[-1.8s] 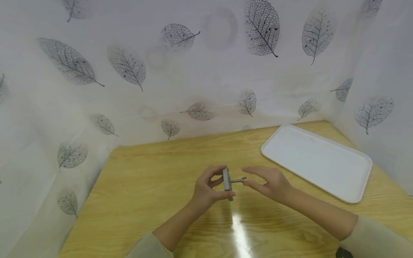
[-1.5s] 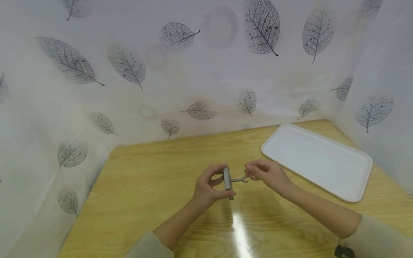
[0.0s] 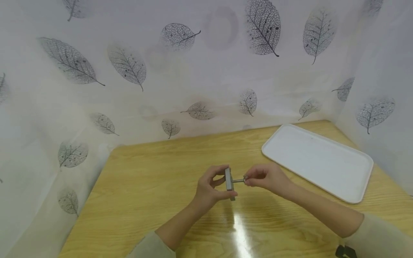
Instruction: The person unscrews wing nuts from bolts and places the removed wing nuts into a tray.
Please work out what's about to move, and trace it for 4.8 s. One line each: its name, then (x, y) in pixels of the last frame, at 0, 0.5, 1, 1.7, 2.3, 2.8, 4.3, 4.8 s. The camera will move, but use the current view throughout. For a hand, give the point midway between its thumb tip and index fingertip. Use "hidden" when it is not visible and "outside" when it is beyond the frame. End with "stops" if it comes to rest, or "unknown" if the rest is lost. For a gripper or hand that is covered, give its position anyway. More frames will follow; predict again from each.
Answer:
right hand: (245, 182) (247, 184) (244, 183) (248, 176) (246, 182) (245, 183) (248, 173) (248, 180)

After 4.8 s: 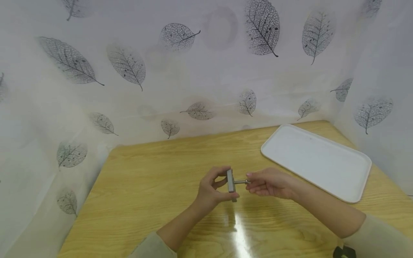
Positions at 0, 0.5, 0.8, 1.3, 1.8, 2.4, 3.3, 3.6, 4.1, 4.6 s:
right hand: (247, 180) (245, 184) (245, 183) (246, 185) (245, 187) (249, 169) (245, 184) stops

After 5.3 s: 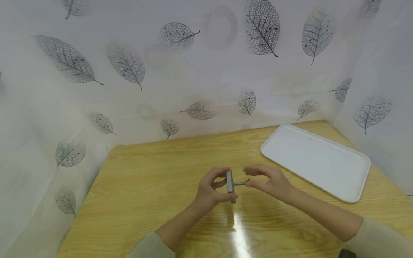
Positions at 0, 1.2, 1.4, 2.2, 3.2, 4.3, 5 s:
small metal wing nut: (247, 183) (247, 184) (247, 184) (246, 183) (247, 183) (247, 182) (253, 176)
right hand: (245, 177) (246, 186) (246, 186) (246, 187) (250, 174) (245, 184) (252, 179)

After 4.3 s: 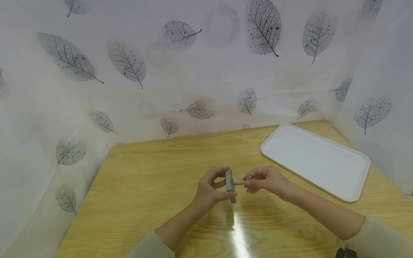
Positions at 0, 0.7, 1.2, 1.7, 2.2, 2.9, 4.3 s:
gray metal block with bolt: (230, 185) (229, 183) (226, 185) (226, 185) (224, 186) (222, 187) (210, 183)
small metal wing nut: (248, 181) (254, 175) (268, 167) (286, 163) (299, 161) (301, 161) (304, 162)
left hand: (233, 182) (228, 181) (226, 182) (225, 183) (223, 185) (222, 186) (205, 185)
right hand: (246, 183) (252, 178) (268, 170) (286, 164) (299, 163) (305, 162) (306, 163)

